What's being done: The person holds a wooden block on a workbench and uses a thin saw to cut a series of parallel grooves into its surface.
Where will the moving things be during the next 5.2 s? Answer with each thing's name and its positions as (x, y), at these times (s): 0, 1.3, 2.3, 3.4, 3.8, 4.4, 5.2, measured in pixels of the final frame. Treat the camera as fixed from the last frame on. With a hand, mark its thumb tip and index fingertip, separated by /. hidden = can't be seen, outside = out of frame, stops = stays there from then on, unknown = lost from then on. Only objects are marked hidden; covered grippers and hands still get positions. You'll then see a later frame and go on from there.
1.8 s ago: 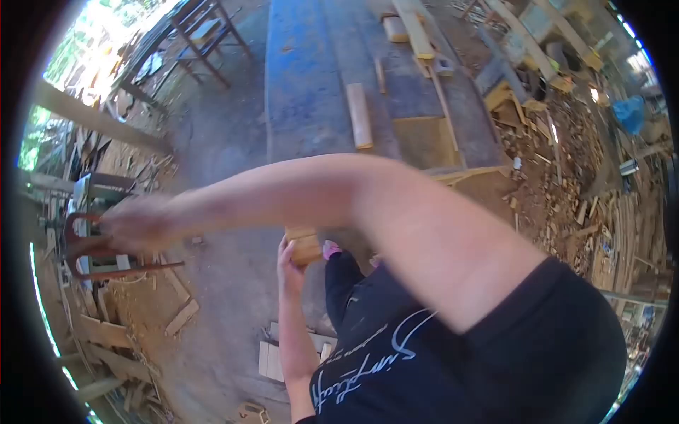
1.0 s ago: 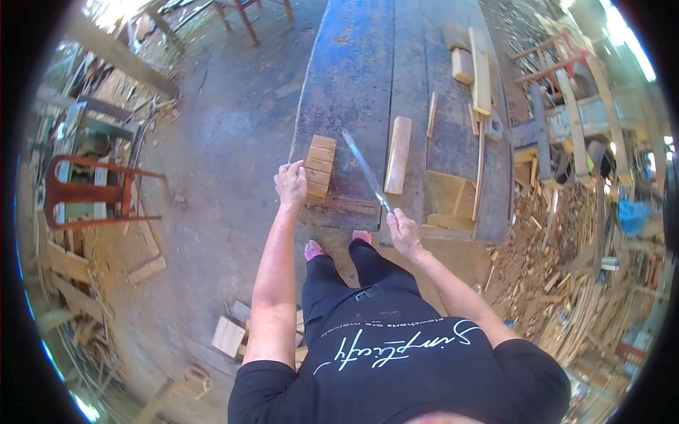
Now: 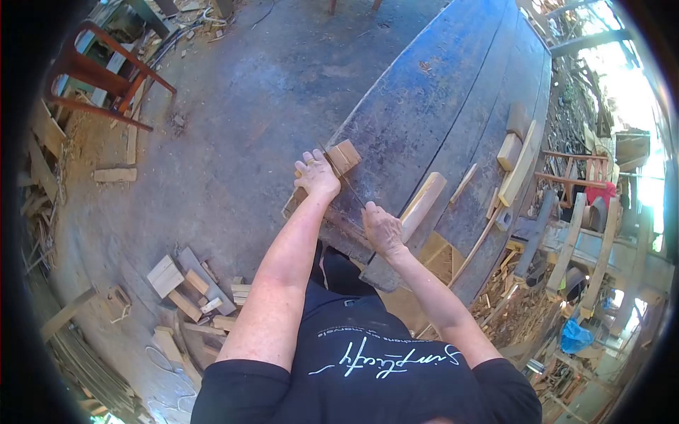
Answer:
thin hand saw: (347, 184) (359, 191) (334, 163) (343, 172) (332, 159) (363, 198) (355, 163)
left hand: (328, 177)/(315, 156) (331, 180)/(321, 164) (327, 175)/(322, 164) (329, 176)/(323, 162) (332, 181)/(323, 163) (333, 185)/(322, 163) (336, 149)/(326, 157)
right hand: (364, 212)/(370, 213) (381, 218)/(385, 219) (352, 184)/(359, 188) (366, 204)/(373, 206) (350, 183)/(358, 188) (387, 237)/(393, 238) (377, 193)/(385, 197)

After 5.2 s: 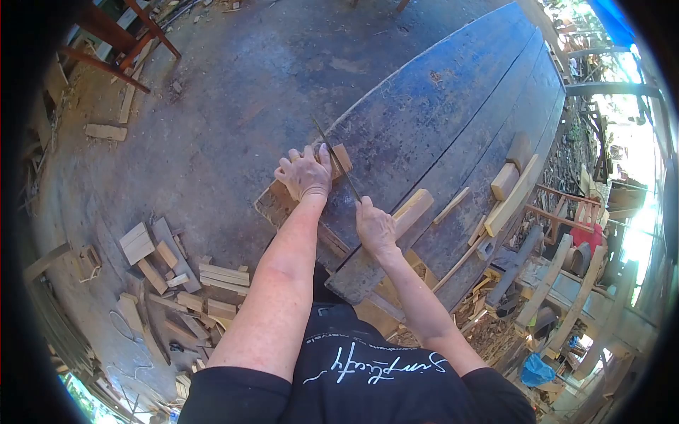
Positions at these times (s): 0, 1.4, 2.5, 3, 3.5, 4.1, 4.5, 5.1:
thin hand saw: (339, 165) (350, 188) (336, 161) (344, 172) (351, 188) (340, 167) (341, 169) (348, 179)
right hand: (357, 202)/(365, 207) (360, 215)/(364, 220) (347, 180)/(352, 186) (358, 201)/(364, 206) (363, 216)/(369, 222) (352, 190)/(357, 195) (354, 197)/(359, 203) (372, 218)/(379, 223)

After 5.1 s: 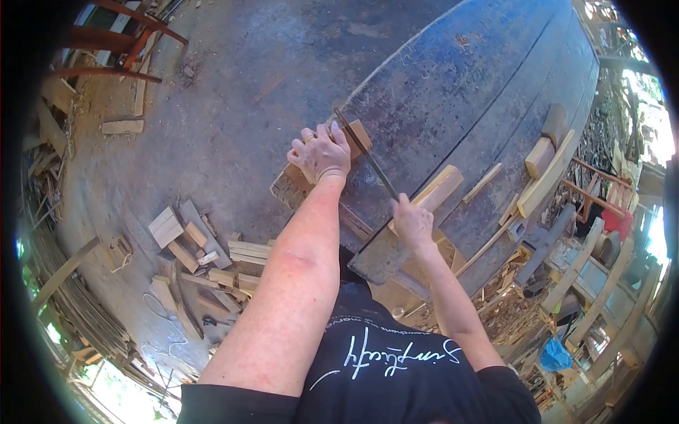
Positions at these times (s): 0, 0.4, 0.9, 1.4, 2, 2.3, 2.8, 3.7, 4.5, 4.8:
thin hand saw: (368, 157) (362, 153) (351, 139) (345, 128) (393, 202) (333, 153) (328, 135) (327, 129) (332, 137) (349, 164)
left hand: (333, 128)/(325, 134) (333, 126)/(324, 134) (332, 124)/(323, 131) (331, 126)/(324, 133) (324, 128)/(320, 131) (317, 134)/(315, 140) stops
right hand: (395, 200)/(403, 205) (375, 185)/(382, 192) (362, 165)/(369, 173) (355, 151)/(363, 158) (406, 254)/(411, 260) (356, 194)/(365, 199) (346, 165)/(354, 170) (342, 156)/(349, 163) (349, 172)/(357, 179) (367, 206)/(373, 211)

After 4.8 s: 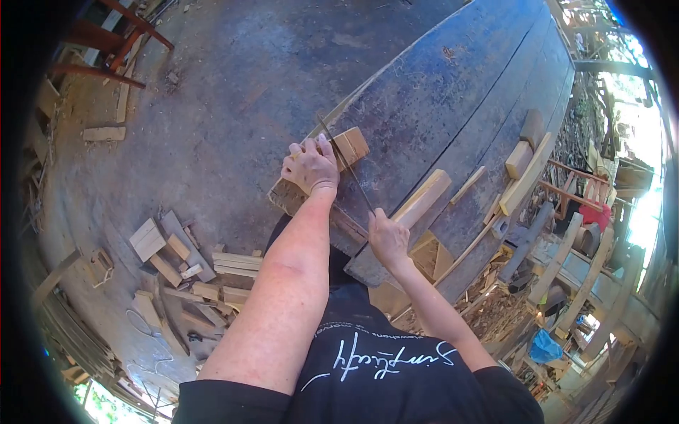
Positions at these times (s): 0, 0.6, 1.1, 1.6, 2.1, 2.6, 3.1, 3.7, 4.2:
grooved wooden block: (339, 152) (342, 152) (336, 156) (333, 157) (339, 167) (339, 155) stops
thin hand saw: (349, 169) (334, 147) (400, 239) (330, 164) (335, 154) (327, 142) (330, 150) (334, 160) (326, 143)
left hand: (320, 138)/(312, 147) (322, 138)/(315, 148) (316, 139)/(309, 141) (305, 148)/(301, 153) (316, 150)/(310, 153) (311, 139)/(305, 143) stops
right hand: (368, 208)/(372, 213) (352, 180)/(357, 184) (407, 280)/(411, 280) (352, 207)/(360, 213) (348, 191)/(356, 198) (346, 185)/(352, 194) (348, 189)/(354, 198) (346, 200)/(352, 207) (339, 172)/(345, 179)

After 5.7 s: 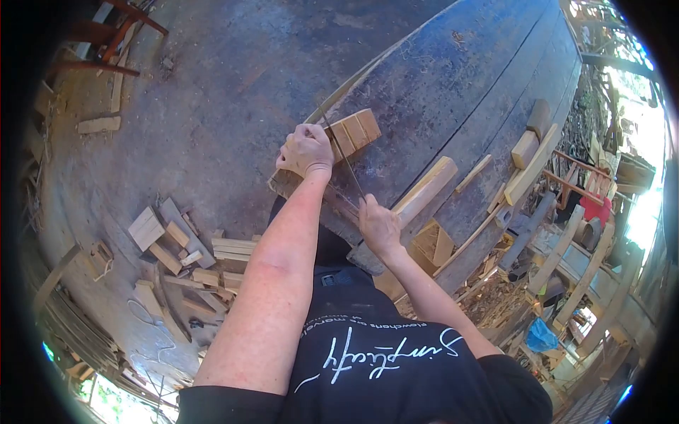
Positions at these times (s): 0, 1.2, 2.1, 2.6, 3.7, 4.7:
thin hand saw: (344, 159) (342, 153) (346, 161) (350, 162) (319, 143) (334, 172)
left hand: (311, 125)/(309, 129) (313, 125)/(310, 128) (313, 124)/(310, 128) (313, 123)/(310, 129) (317, 153)/(298, 133) (324, 169)/(310, 142)
right hand: (360, 201)/(366, 206) (357, 190)/(363, 198) (360, 206)/(367, 212) (365, 209)/(370, 215) (346, 186)/(355, 192) (359, 206)/(362, 208)

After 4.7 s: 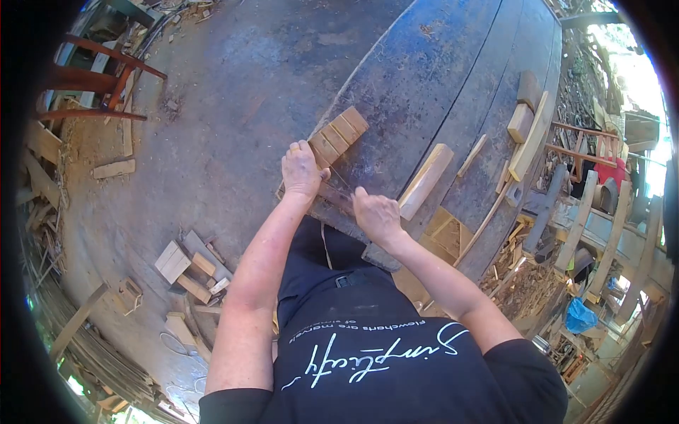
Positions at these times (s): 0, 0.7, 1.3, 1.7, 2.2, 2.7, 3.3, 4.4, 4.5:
thin hand saw: (331, 173) (302, 136) (340, 173) (340, 176) (332, 168) (320, 148) (327, 161) (338, 141) (341, 144)
left hand: (323, 173)/(306, 150) (321, 172)/(304, 150) (324, 172)/(306, 151) (324, 172)/(305, 152) (322, 171)/(306, 151) (324, 172)/(305, 152) (324, 173)/(305, 152) (336, 167)/(317, 140) (338, 168)/(315, 137)
right hand: (358, 200)/(362, 202) (339, 174)/(342, 175) (363, 203)/(368, 205) (365, 205)/(369, 205) (355, 196)/(361, 197) (342, 182)/(346, 182) (349, 185)/(351, 185) (358, 168)/(361, 171) (360, 166)/(363, 169)

